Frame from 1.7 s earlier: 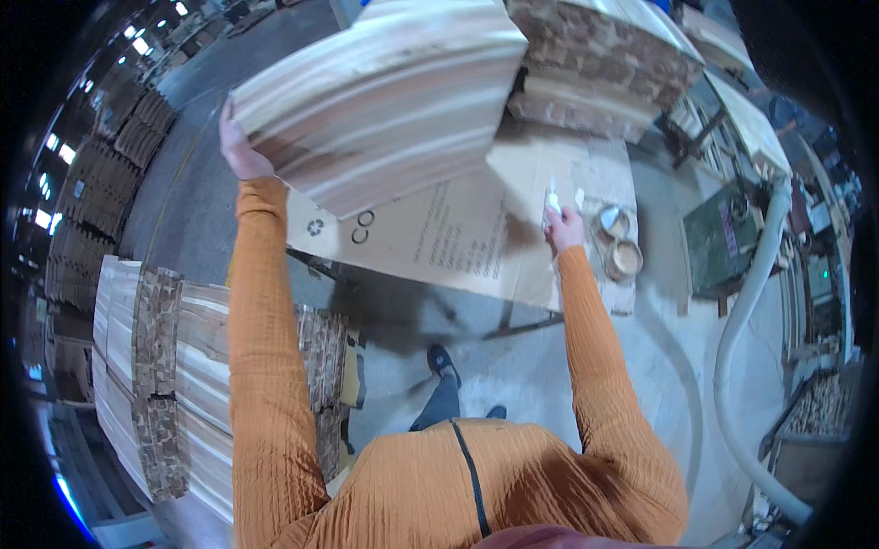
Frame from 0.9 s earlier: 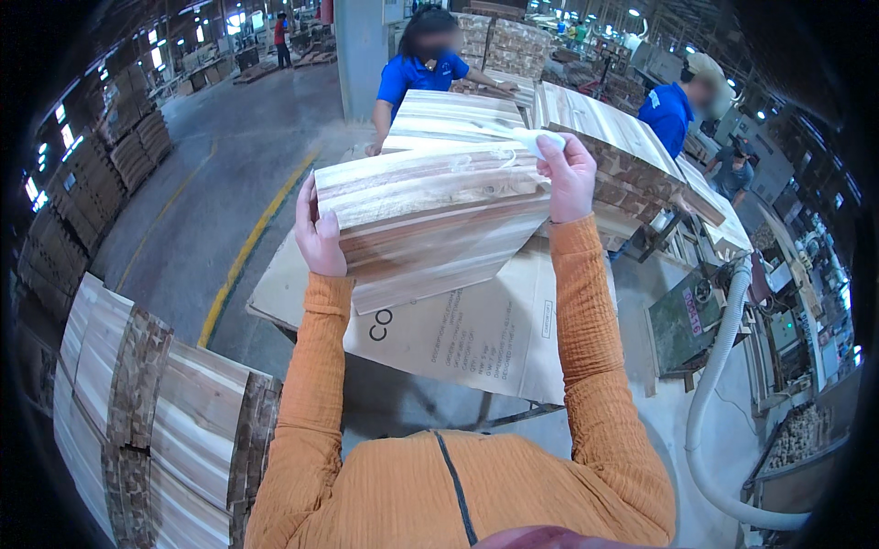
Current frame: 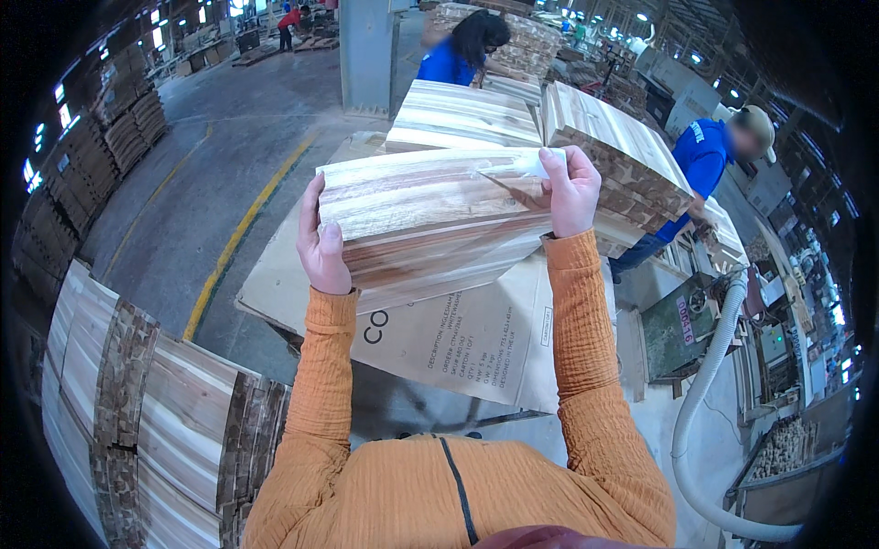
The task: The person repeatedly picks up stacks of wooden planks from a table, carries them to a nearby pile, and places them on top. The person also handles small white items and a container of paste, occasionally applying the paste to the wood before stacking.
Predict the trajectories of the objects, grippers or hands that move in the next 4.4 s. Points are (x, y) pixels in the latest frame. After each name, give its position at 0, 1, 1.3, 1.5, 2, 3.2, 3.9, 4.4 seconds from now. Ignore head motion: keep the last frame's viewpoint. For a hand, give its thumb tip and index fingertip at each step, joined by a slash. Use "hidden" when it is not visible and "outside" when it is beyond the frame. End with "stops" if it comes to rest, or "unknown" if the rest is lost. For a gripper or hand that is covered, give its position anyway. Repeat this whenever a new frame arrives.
small white glue bottle: (541, 163) (548, 164) (577, 160) stops
right hand: (544, 150)/(547, 165) (564, 150)/(560, 160) (594, 147)/(589, 160) (589, 151)/(586, 164) stops

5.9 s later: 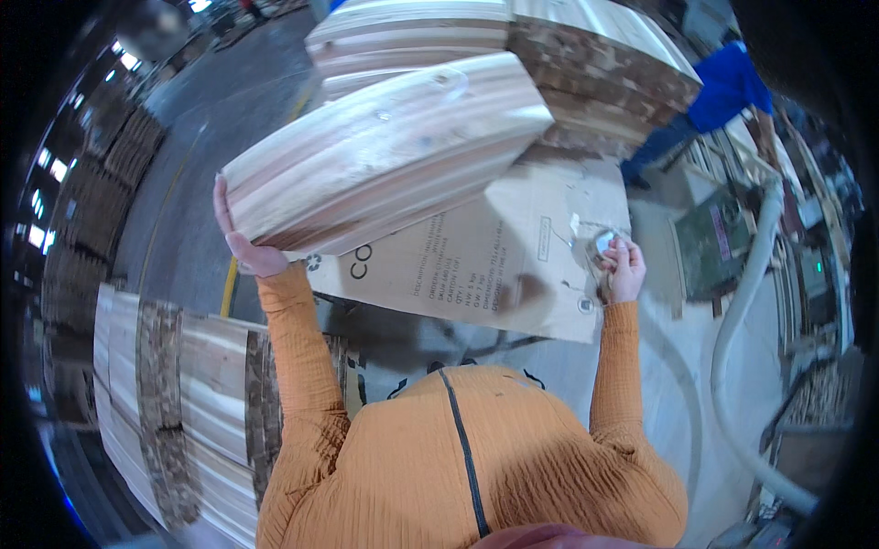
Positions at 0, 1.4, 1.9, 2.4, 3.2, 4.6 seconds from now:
stack of striped wooden planks: (385, 162) (331, 337) (236, 489) (189, 511) (127, 465) (104, 421)
left hand: (218, 236)/(223, 177) (245, 454)/(252, 435) outside outside (144, 483)/(135, 494) (105, 434)/(100, 442)
right hand: (617, 241)/(612, 238) (386, 282)/(376, 296) (204, 433)/(210, 450) (154, 449)/(158, 468) (217, 433)/(219, 433) (224, 428)/(223, 427)

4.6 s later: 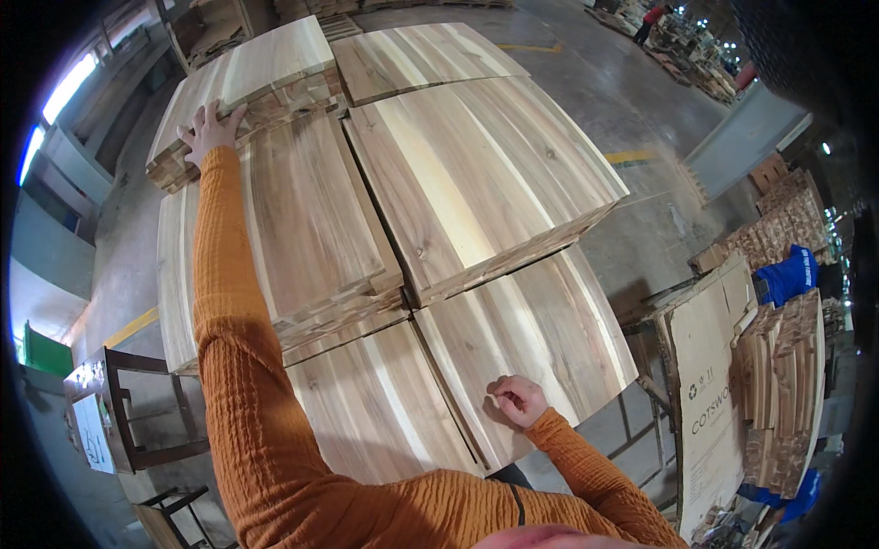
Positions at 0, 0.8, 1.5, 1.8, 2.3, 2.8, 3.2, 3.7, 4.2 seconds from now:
stack of striped wooden planks: (247, 89) (259, 74) (742, 539) stops
stack of striped wooden planks: (812, 369) (812, 369) (812, 369) (812, 369) (812, 369) (812, 369) (812, 369) (808, 377) (800, 421)
tall stack of wooden planks with rough end grain: (798, 462) (798, 462) (798, 462) (798, 462) (798, 462) (797, 457) (804, 438) (804, 450) (804, 450)
left hand: (244, 107)/(214, 99) (268, 130)/(233, 99) (628, 477)/(634, 460) (668, 490)/(674, 474) (729, 403)/(730, 394) (728, 357)/(726, 352) (767, 314)/(763, 305) (807, 307)/(804, 313) (800, 354)/(795, 353)
right hand: (502, 397)/(500, 393) (489, 394)/(487, 395) (621, 497)/(615, 497) (648, 540)/(644, 539) (742, 499)/(743, 494) (793, 454)/(790, 471) (800, 440)/(799, 442) (808, 416)/(805, 412) (794, 460)/(794, 454)

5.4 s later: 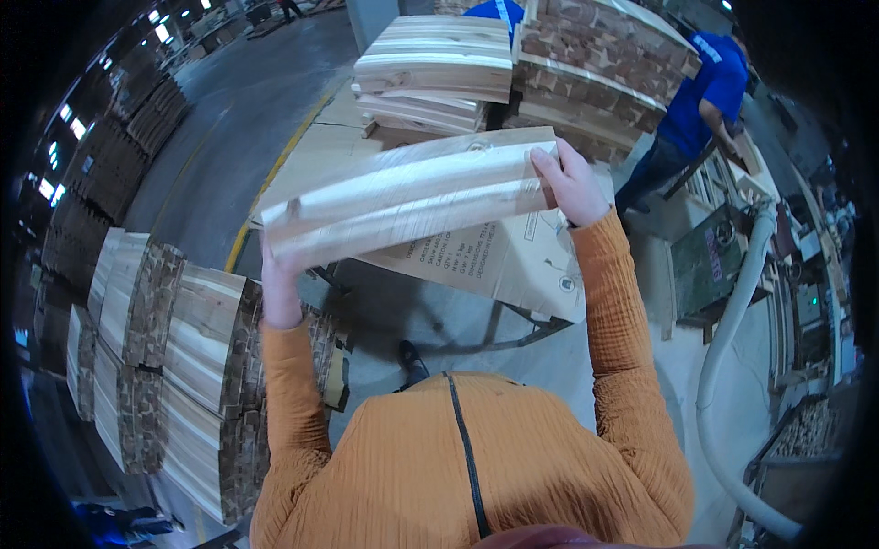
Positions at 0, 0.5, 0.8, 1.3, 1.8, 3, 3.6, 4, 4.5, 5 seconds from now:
stack of striped wooden planks: (412, 196) (385, 151) (369, 147) (377, 136) (407, 129) (399, 137) (385, 136) (378, 132) stops
left hand: (279, 237)/(280, 220) (280, 172)/(266, 137) (279, 156)/(258, 123) (258, 140)/(251, 115) (264, 125)/(258, 104) (277, 161)/(272, 125) (279, 145)/(271, 114) (273, 141)/(273, 113) stops
right hand: (535, 154)/(533, 149) (473, 97)/(472, 84) (461, 79)/(462, 73) (481, 45)/(485, 48) (556, 263)/(554, 257) (600, 265)/(607, 267) (485, 53)/(490, 51) (450, 57)/(450, 57) (463, 57)/(443, 48) (466, 58)/(451, 49)

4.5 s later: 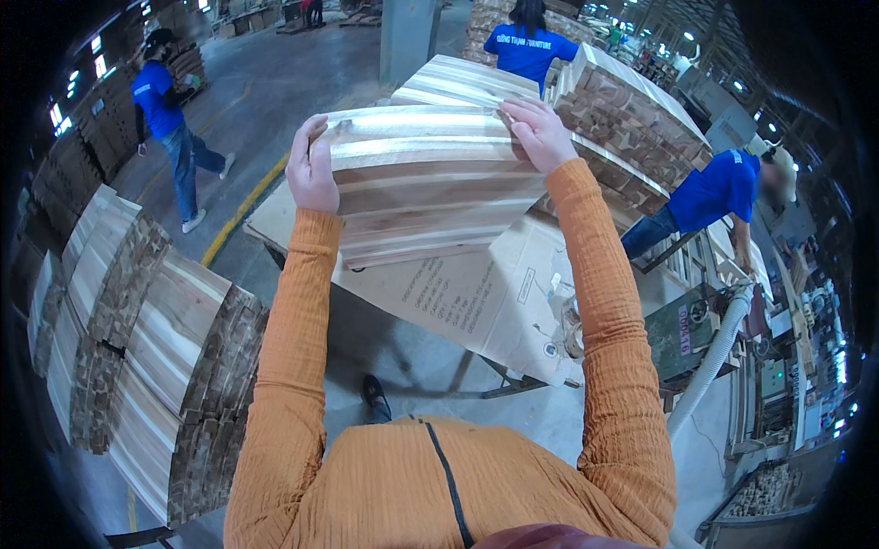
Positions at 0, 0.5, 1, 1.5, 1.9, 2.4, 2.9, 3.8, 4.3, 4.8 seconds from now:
small white glue bottle: (588, 337) (588, 337) (588, 337) (588, 337) (588, 337) (588, 337) (588, 337) (586, 333) (621, 219) (557, 111)
left hand: (318, 144)/(324, 118) (318, 146)/(323, 119) (317, 148)/(322, 121) (318, 153)/(319, 122) (323, 154)/(319, 121) (318, 154)/(319, 123) (306, 141)/(316, 114) (309, 146)/(306, 113) (311, 159)/(306, 124) (314, 149)/(306, 117)
right hand: (517, 123)/(500, 108) (522, 126)/(509, 112) (515, 133)/(506, 109) (515, 143)/(502, 120) (522, 141)/(510, 121) (525, 141)/(515, 125) (624, 233)/(619, 233) (581, 337)/(589, 335) (624, 221)/(619, 214) (561, 98)/(559, 110)

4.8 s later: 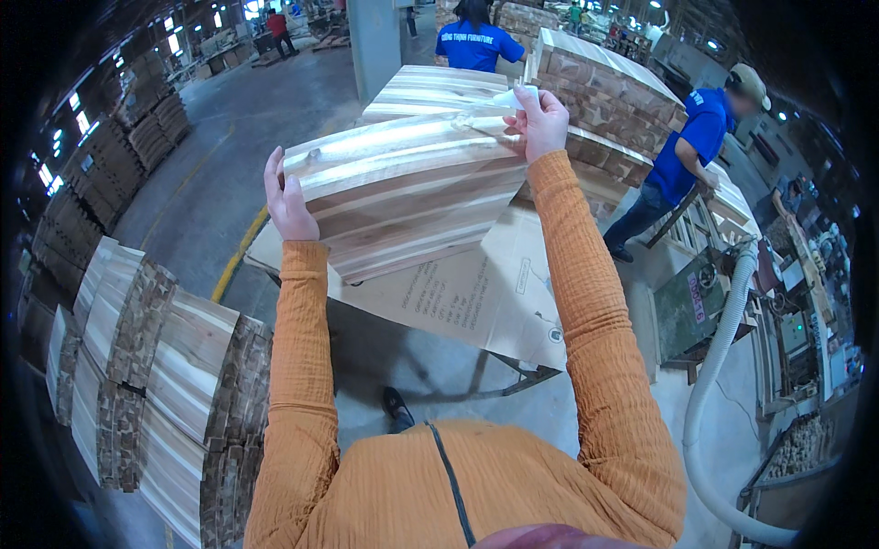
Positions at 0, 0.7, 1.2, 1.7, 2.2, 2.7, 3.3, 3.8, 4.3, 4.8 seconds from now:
stack of striped wooden planks: (408, 189) (406, 185) (405, 184) (406, 186) (406, 186) (405, 186) (406, 185) (409, 183) (408, 179) (400, 173)
small white glue bottle: (515, 99) (507, 100) (507, 100) (508, 102) (510, 104) (513, 103) (515, 103) (516, 86) (525, 75) (478, 88)
left hand: (292, 177)/(281, 148) (291, 171)/(279, 145) (290, 174)/(277, 148) (292, 176)/(277, 149) (293, 176)/(276, 148) (292, 177)/(275, 149) (293, 177)/(275, 148) (294, 169)/(280, 142) (291, 160)/(278, 137) (299, 151)/(285, 132)
right hand: (518, 85)/(519, 98) (509, 86)/(510, 96) (508, 87)/(509, 99) (510, 90)/(510, 99) (510, 92)/(510, 98) (513, 90)/(513, 101) (515, 90)/(513, 98) (521, 83)/(521, 89) (525, 80)/(526, 79) (483, 95)/(483, 88)

